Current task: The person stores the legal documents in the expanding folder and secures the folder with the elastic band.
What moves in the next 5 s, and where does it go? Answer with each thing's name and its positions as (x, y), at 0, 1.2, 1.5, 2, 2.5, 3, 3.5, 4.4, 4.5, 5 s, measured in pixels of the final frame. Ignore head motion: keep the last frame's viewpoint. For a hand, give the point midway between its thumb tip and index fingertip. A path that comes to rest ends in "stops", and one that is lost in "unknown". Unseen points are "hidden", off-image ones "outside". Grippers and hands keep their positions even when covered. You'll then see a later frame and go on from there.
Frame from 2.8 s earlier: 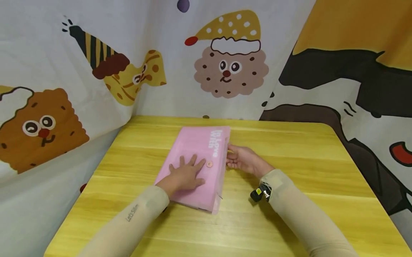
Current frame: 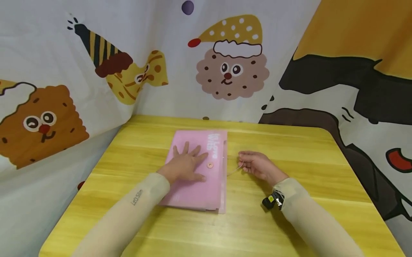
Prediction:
thin elastic band: (235, 171) (229, 167) (220, 165) (214, 166) (215, 166) (216, 166) stops
right hand: (240, 155) (229, 167) (217, 165) (211, 166) (210, 165) (210, 165) (218, 166) (221, 167) stops

